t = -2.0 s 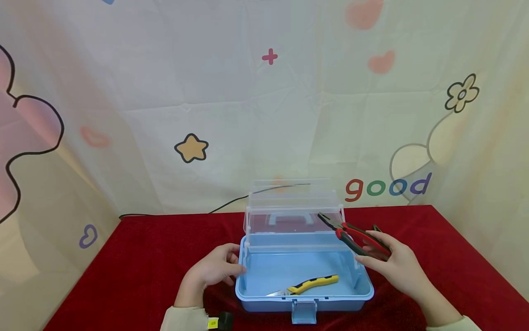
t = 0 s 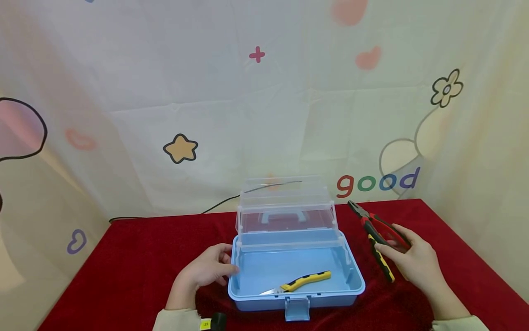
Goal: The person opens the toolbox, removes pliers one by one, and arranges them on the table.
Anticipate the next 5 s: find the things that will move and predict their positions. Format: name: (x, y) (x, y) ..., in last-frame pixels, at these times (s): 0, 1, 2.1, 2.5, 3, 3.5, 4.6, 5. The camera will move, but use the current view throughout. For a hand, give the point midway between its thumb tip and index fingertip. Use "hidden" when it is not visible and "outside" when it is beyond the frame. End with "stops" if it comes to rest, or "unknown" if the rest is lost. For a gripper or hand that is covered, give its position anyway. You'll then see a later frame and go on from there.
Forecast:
red and black pliers: (377, 225) (388, 225) (398, 229) (400, 231) (402, 237) stops
right hand: (379, 230) (389, 231) (397, 234) (401, 236) stops

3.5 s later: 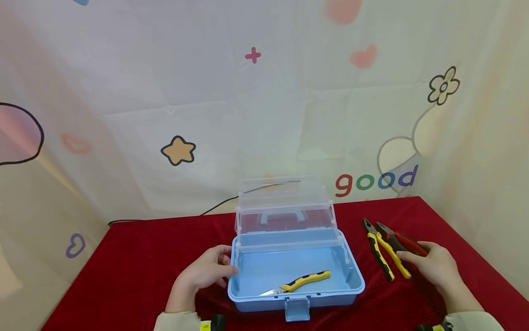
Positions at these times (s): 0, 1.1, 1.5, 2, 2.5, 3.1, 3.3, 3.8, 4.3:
red and black pliers: (399, 240) (396, 236) (393, 238) (393, 241) (395, 243) (392, 244) (390, 245) (385, 238) (385, 238)
right hand: (402, 241) (399, 234) (398, 238) (404, 239) (405, 242) (401, 239) (400, 238) (396, 236) (388, 231)

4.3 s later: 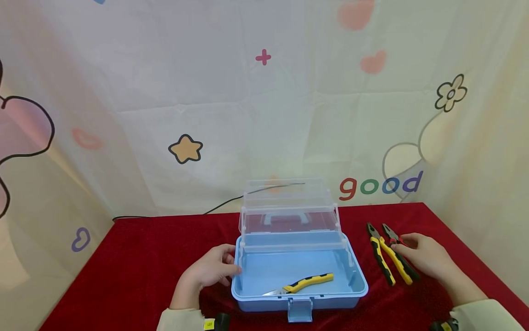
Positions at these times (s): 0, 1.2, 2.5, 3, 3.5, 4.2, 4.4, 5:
right hand: (391, 236) (376, 237) (361, 240) (353, 243) (344, 246) (329, 253) (325, 254) (317, 261)

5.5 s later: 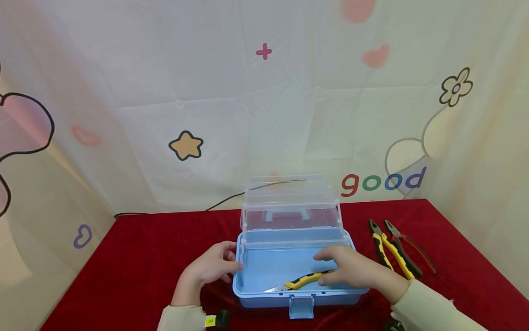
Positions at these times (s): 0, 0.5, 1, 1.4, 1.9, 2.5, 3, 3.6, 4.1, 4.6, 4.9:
large yellow and black pliers: (299, 282) (299, 282) (300, 282) (298, 280) (298, 279) (298, 278) (299, 277) (300, 274) (302, 273) (304, 272) (306, 271)
right hand: (314, 263) (314, 274) (314, 276) (309, 273) (314, 273) (315, 271) (315, 269) (316, 266) (317, 264) (319, 264) (322, 261)

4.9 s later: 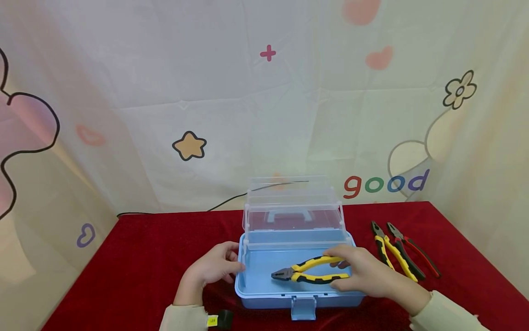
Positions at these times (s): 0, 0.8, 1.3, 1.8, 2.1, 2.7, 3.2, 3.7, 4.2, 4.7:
large yellow and black pliers: (308, 272) (312, 264) (312, 259) (317, 253) (321, 250) (329, 244) (342, 241) (355, 238) (366, 237) (378, 236)
right hand: (324, 263) (329, 259) (330, 256) (335, 252) (341, 249) (348, 244) (359, 243) (371, 241) (382, 241) (392, 240)

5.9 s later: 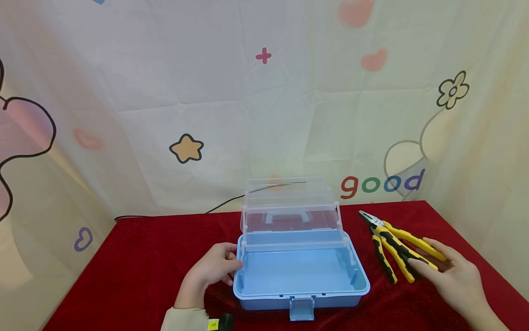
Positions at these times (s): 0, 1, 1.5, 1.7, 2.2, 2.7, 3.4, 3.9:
large yellow and black pliers: (395, 238) (410, 238) (419, 236) (423, 236) (431, 236) stops
right hand: (408, 243) (424, 244) (431, 242) (434, 243) (442, 242) (446, 242) (446, 240) (440, 238)

